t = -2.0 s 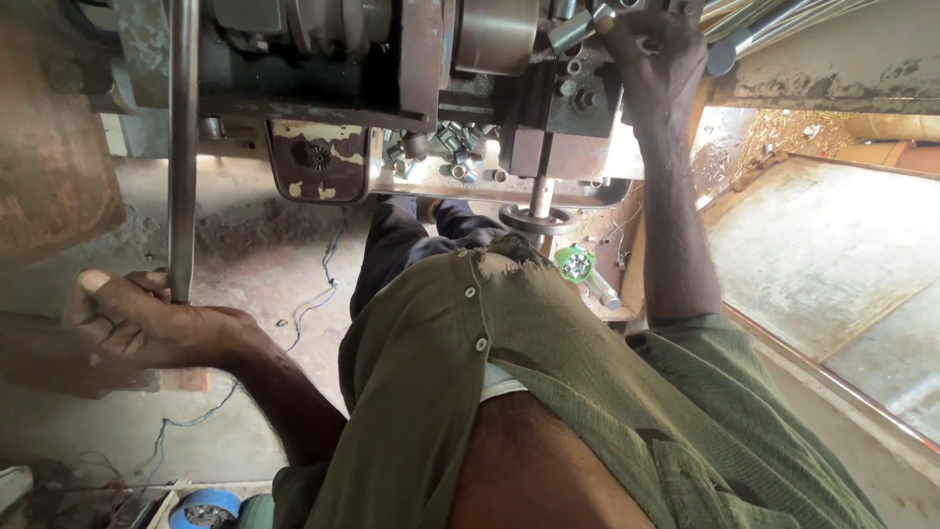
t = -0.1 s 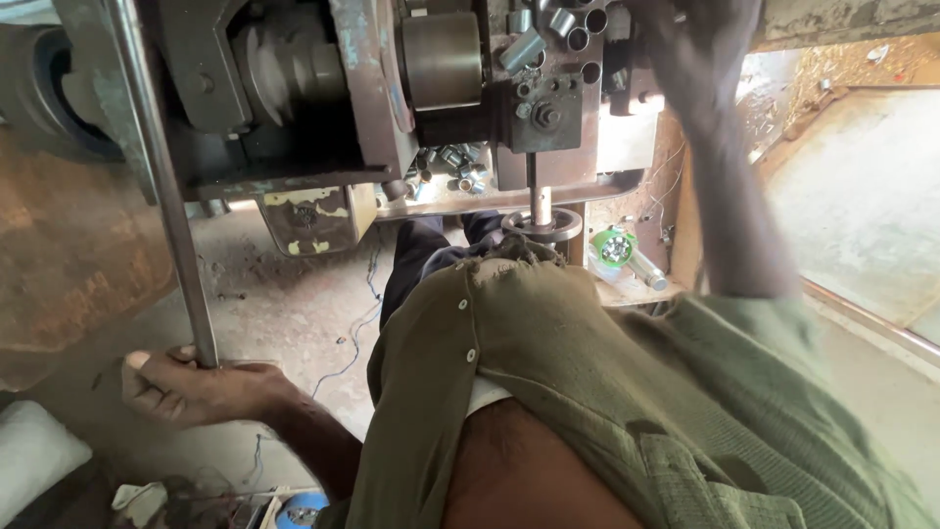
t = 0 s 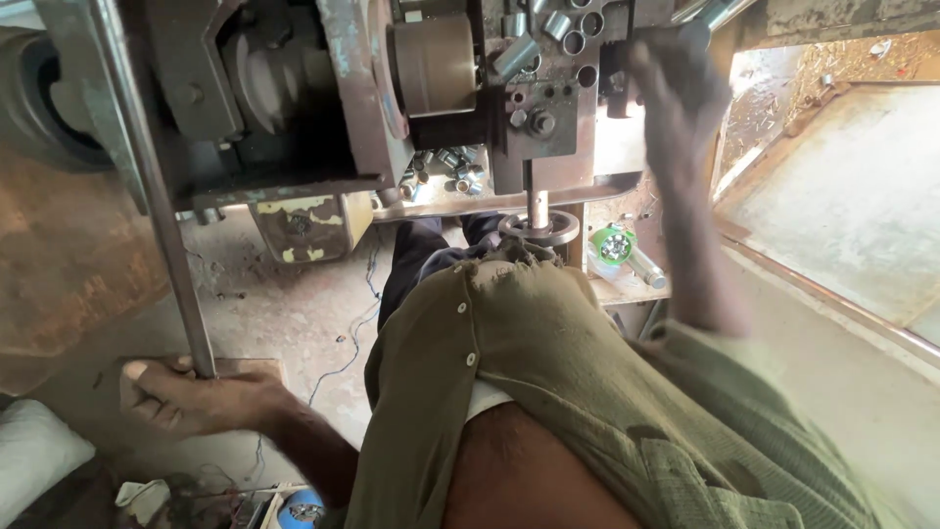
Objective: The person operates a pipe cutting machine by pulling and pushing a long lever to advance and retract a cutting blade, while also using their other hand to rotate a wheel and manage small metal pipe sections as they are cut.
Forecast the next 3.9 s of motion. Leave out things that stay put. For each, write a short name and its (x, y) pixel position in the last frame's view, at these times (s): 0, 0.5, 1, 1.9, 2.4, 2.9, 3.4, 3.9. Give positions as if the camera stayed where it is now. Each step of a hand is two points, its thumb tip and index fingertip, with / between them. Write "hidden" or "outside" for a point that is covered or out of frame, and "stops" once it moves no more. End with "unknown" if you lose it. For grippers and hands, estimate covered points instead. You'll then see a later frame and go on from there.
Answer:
long steel lever with red top: (159, 191) (183, 187) (186, 205) (181, 222) (200, 217) (222, 206) (248, 214) (253, 235)
left hand: (133, 371)/(151, 366) (218, 370)/(228, 368) (235, 371)/(252, 373) (232, 381)/(249, 381) (249, 387)/(262, 388) (271, 370)/(257, 357) (275, 366)/(259, 350) (258, 359)/(253, 351)
right hand: (635, 58)/(640, 56) (630, 114)/(621, 115) (648, 59)/(593, 43) (557, 92)/(590, 29) (548, 61)/(578, 21) (654, 58)/(682, 10) (687, 68)/(718, 27) (733, 34)/outside

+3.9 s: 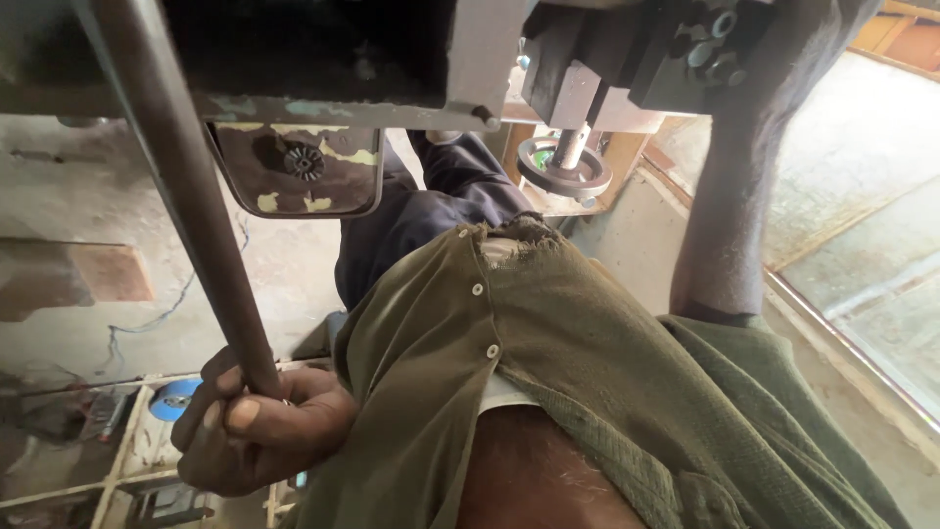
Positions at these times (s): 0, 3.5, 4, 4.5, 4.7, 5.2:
long steel lever with red top: (191, 184) (182, 75) (200, 55) (209, 65) (186, 63) (178, 66)
left hand: (215, 386)/(222, 400) (219, 330)/(226, 323) (220, 311)/(219, 306) (224, 307)/(220, 301) (214, 315)/(217, 309) (213, 319)/(219, 314)

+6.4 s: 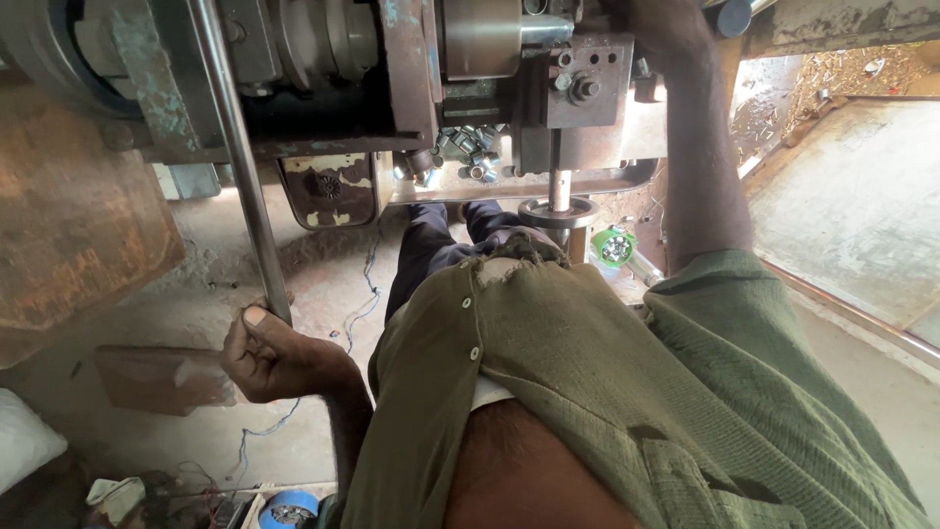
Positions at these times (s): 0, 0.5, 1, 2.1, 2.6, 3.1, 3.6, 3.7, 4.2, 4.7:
long steel lever with red top: (242, 154) (221, 143) (206, 118) (199, 118) (235, 112) (250, 142) (198, 174) (180, 184) (116, 141) (91, 109)
steel feed lever with dark hub: hidden hidden hidden (753, 74) (722, 150) (728, 159) (705, 155) stops
metal handwheel: (558, 212) (558, 212) (558, 212) (558, 212) (558, 212) (558, 212) (535, 209) (531, 211) (526, 208) (522, 203)
short shiny metal pipe section: (545, 29) (510, 27) stops
left hand: (248, 314)/(255, 316) (241, 312)/(245, 312) (237, 297)/(243, 302) (228, 292)/(222, 292) (286, 303)/(322, 289) (304, 322)/(290, 293) (122, 362)/(115, 317) (114, 373)/(110, 327) (17, 358)/(45, 316) outside/(47, 308)

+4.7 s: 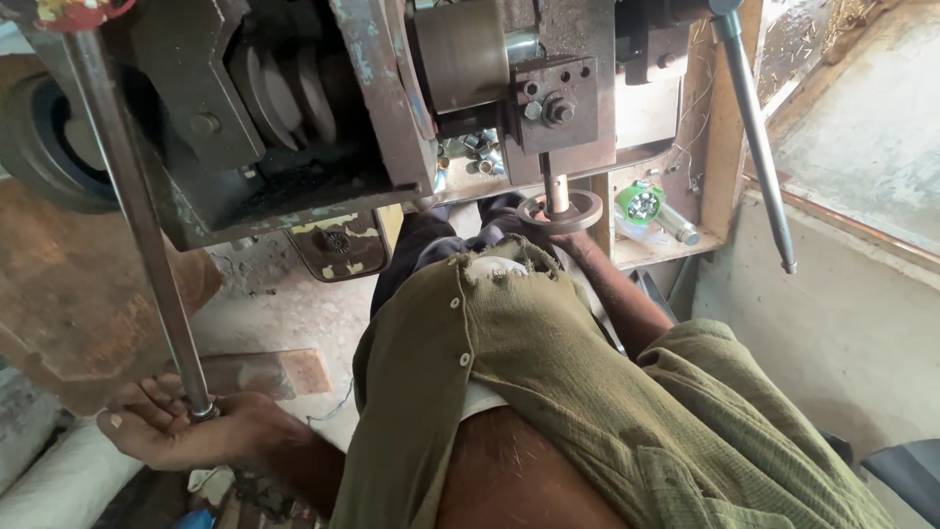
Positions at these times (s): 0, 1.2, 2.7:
long steel lever with red top: (138, 213) (132, 221) (252, 177)
metal handwheel: (560, 210) (550, 214) (558, 240)
left hand: (105, 424)/(143, 408) (115, 437)/(113, 409) (272, 322)/(256, 277)
right hand: (523, 211)/(522, 200) (530, 221)/(529, 206) (438, 306)/(414, 293)

